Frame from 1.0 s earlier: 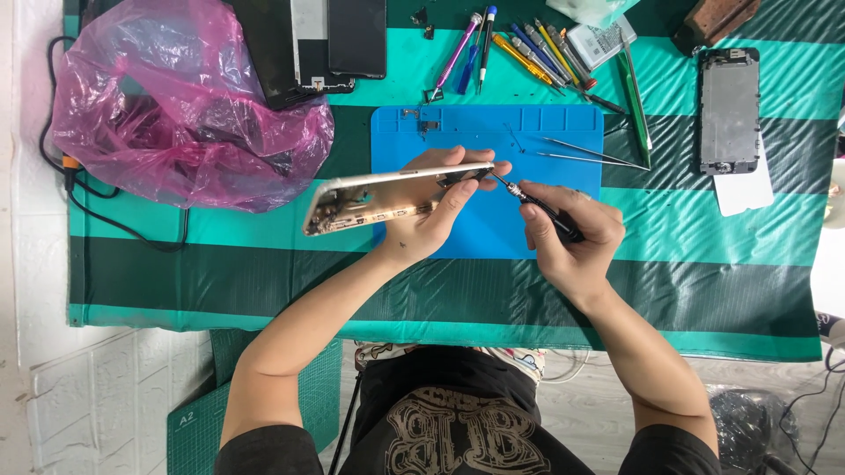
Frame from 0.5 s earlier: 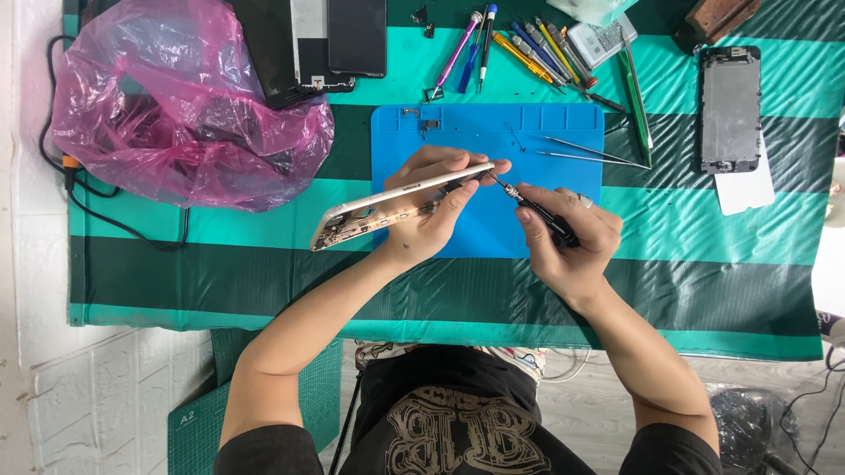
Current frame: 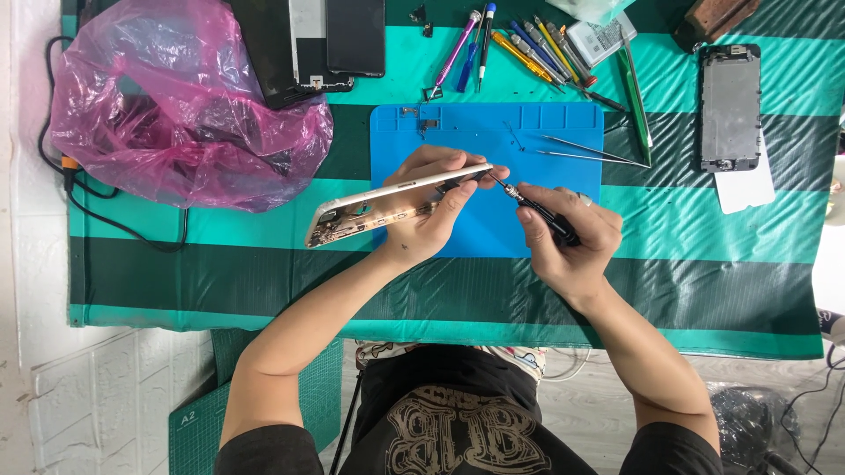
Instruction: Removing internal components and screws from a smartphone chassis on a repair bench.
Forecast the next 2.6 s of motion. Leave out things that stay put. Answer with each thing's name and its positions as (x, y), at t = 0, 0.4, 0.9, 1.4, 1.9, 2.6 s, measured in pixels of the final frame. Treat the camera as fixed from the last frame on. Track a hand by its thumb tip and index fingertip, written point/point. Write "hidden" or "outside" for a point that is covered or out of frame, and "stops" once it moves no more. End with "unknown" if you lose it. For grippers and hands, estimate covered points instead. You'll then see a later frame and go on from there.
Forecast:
gold smartphone chassis: (395, 205) (394, 204) (394, 204) (411, 221) (426, 223) (427, 226)
left hand: (479, 181)/(475, 155) (477, 183)/(473, 155) (481, 183)/(475, 155) (472, 181)/(473, 167) (473, 175)/(479, 164) (468, 184)/(475, 173)
right hand: (524, 203)/(520, 192) (524, 205)/(518, 192) (522, 205)/(519, 192) (523, 201)/(520, 186) (528, 197)/(522, 173) (511, 204)/(570, 172)

